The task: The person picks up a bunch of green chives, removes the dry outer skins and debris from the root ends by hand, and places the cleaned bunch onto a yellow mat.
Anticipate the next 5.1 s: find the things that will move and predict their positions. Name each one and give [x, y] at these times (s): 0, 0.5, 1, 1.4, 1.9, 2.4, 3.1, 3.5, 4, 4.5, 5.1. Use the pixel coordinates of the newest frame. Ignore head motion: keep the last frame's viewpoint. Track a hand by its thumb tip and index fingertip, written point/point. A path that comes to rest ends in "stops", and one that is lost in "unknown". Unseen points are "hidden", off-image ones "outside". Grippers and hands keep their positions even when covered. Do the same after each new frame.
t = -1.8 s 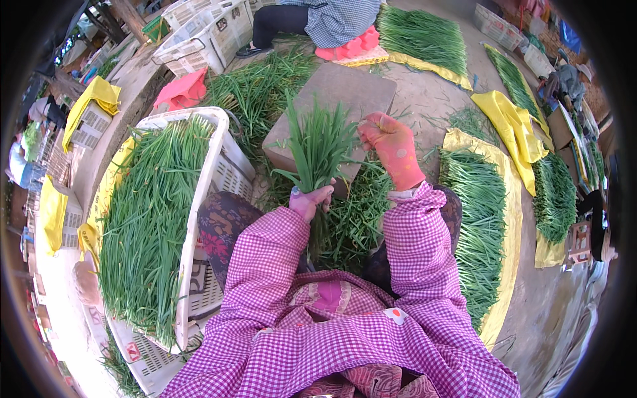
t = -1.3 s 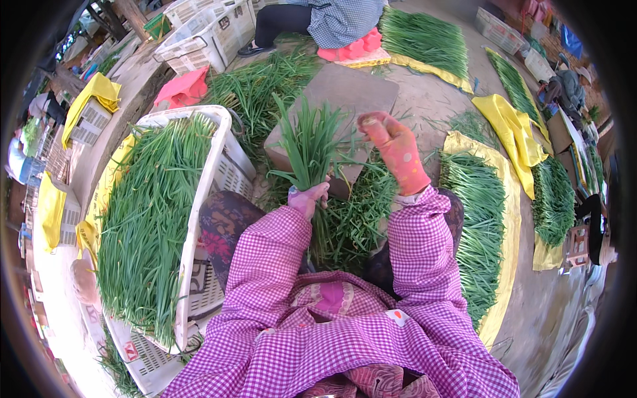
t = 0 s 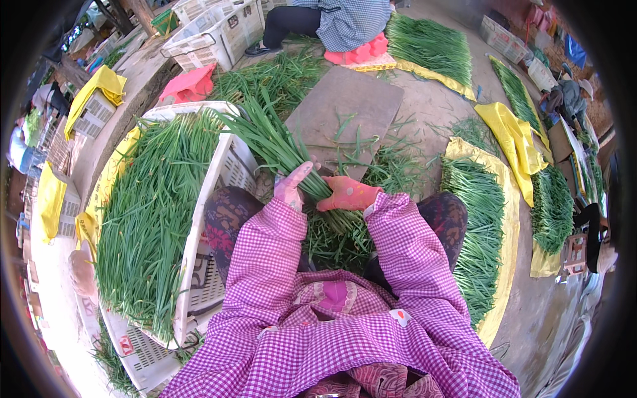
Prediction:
bunch of green chives: [294, 167] [296, 175] [306, 177] [311, 173] [307, 173] [306, 175] [307, 174] [306, 174] [300, 174] stops
left hand: [305, 167]/[302, 151] [308, 168]/[310, 166] [319, 181]/[319, 175] [323, 186]/[326, 174] [319, 180]/[321, 169] [319, 175]/[321, 180] [319, 176]/[322, 180] [319, 174]/[321, 178] [311, 172]/[313, 172] [317, 176]/[317, 172] [316, 176]/[316, 174]
right hand: [319, 209]/[316, 192] [325, 197]/[327, 189] [315, 175]/[310, 159] [318, 174]/[322, 166] [323, 168]/[328, 163] [359, 133]/[361, 132] [337, 147]/[333, 140] [335, 155]/[332, 148] [336, 150]/[336, 146] [325, 160]/[326, 147] [349, 133]/[348, 130]

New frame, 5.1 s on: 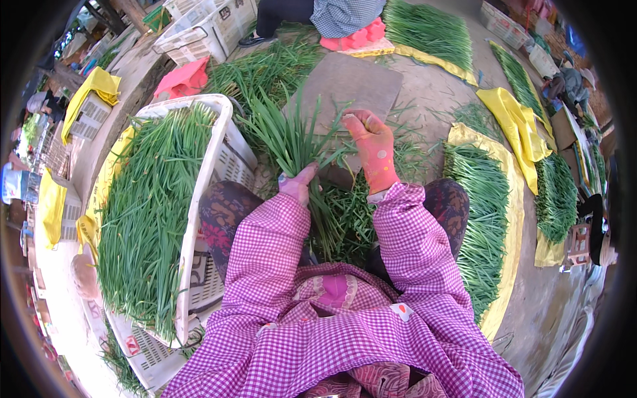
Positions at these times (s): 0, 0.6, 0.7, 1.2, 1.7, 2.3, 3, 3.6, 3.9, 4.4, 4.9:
bunch of green chives: [298, 165] [299, 167] [299, 167] [298, 166] [310, 166] [317, 165] [325, 161] [334, 162] stops
left hand: [313, 166]/[313, 164] [319, 169]/[311, 158] [318, 169]/[311, 157] [318, 171]/[310, 160] [325, 170]/[317, 159] [328, 172]/[319, 160] [317, 170]/[311, 157] [321, 178]/[319, 158] stops
right hand: [345, 120]/[344, 117] [305, 165]/[302, 151] [304, 165]/[303, 153] [312, 161]/[308, 154] [334, 132]/[329, 110] [342, 138]/[342, 131] [357, 151]/[364, 147] [385, 106]/[386, 93] [359, 134]/[360, 117] [366, 129]/[369, 112] [388, 106]/[385, 101]

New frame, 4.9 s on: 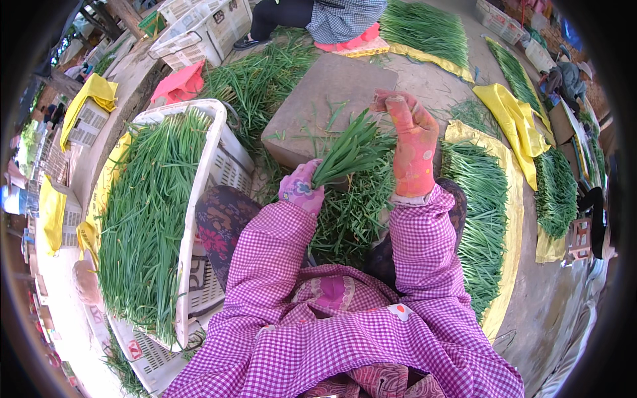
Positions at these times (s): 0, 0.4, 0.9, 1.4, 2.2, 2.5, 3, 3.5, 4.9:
bunch of green chives: [333, 165] [333, 167] [332, 167] [341, 173] [350, 200] [347, 196] [342, 183] [304, 167] [315, 169]
left hand: [320, 183]/[318, 161] [321, 182]/[319, 162] [321, 183]/[318, 162] [324, 191]/[325, 164] [341, 206]/[348, 178] [340, 199]/[344, 175] [330, 194]/[332, 164] [317, 169]/[316, 162] [330, 177]/[330, 168]
right hand: [381, 106]/[378, 101] [351, 137]/[349, 123] [354, 140]/[352, 127] [397, 103]/[393, 96] [350, 134]/[345, 141] [350, 137]/[346, 134] [379, 107]/[374, 107] [412, 95]/[397, 92] [375, 104]/[368, 107]

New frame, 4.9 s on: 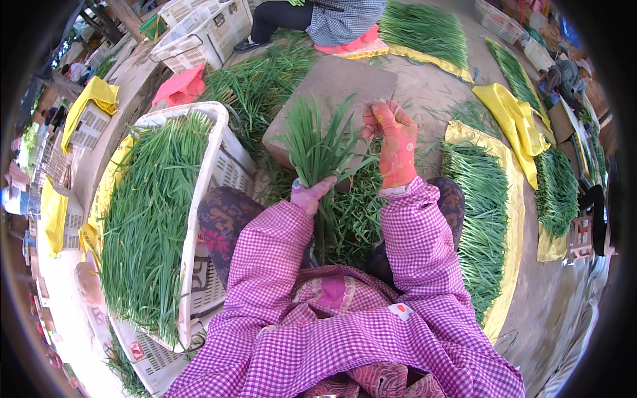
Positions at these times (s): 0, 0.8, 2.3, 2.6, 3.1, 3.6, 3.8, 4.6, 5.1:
bunch of green chives: [315, 171] [271, 162] [473, 190] hidden hidden hidden hidden hidden hidden
left hand: [329, 178]/[330, 170] [266, 153]/[270, 136] [294, 164]/[304, 155] [300, 165]/[306, 157] [298, 170]/[307, 162] [309, 171]/[310, 167] [311, 174]/[310, 170] [300, 206]/[311, 187] [156, 312]/[152, 295]
right hand: [373, 106]/[365, 108] [307, 195]/[304, 149] [484, 192]/[486, 199] [482, 202]/[488, 199] [455, 179]/[468, 177] [453, 172]/[463, 170] [453, 172]/[464, 169] [418, 121]/[412, 111] [298, 208]/[292, 205]

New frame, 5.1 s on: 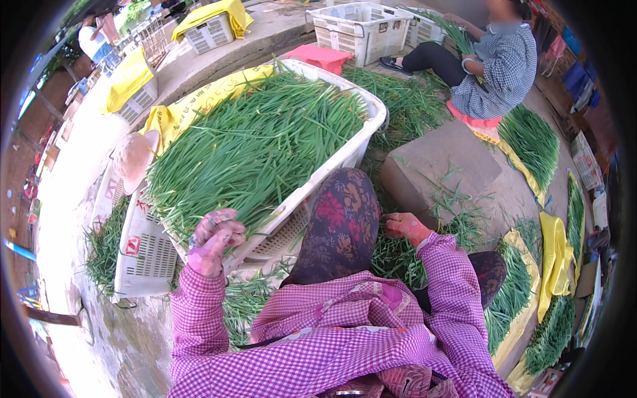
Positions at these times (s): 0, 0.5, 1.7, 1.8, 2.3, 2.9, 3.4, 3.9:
bunch of green chives: hidden hidden [227, 201] [227, 201] [223, 184] [225, 190] [202, 166] [214, 160]
left hand: [227, 232]/[231, 213] [203, 224]/[183, 190] [212, 259]/[213, 219] [212, 258]/[211, 218] [193, 214]/[187, 177] [197, 222]/[194, 180] [177, 208]/[182, 204] [192, 215]/[176, 182]
right hand: [388, 224]/[381, 218] [388, 236]/[385, 232] [382, 244]/[379, 238] [380, 246]/[376, 239] [383, 249]/[378, 243] [382, 253]/[377, 246] [387, 195]/[384, 182] [240, 215]/[234, 212]

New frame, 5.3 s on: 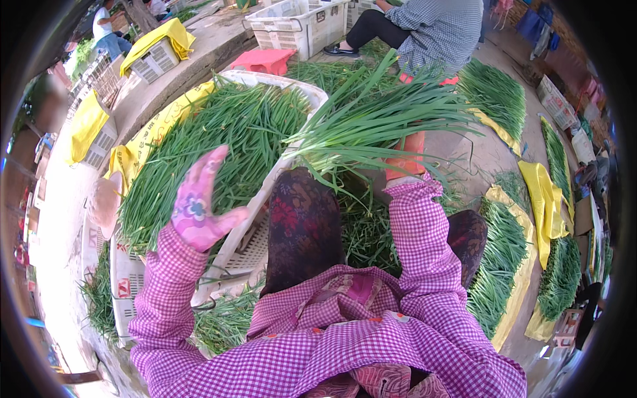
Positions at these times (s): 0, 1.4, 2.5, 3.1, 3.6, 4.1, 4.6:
bunch of green chives: [376, 121] [386, 99] [338, 108] [315, 101] [336, 104] stops
left hand: [248, 212]/[227, 150] [409, 112]/[400, 101] [341, 81]/[335, 76] [281, 78]/[286, 75] [307, 79]/[311, 76] [304, 73]/[308, 68] [302, 70]/[309, 66]
right hand: [419, 109]/[398, 99] [395, 137]/[403, 114] [422, 150]/[427, 124] [448, 146]/[453, 131] [418, 126]/[404, 123] [423, 130]/[401, 122] [407, 138]/[397, 130]

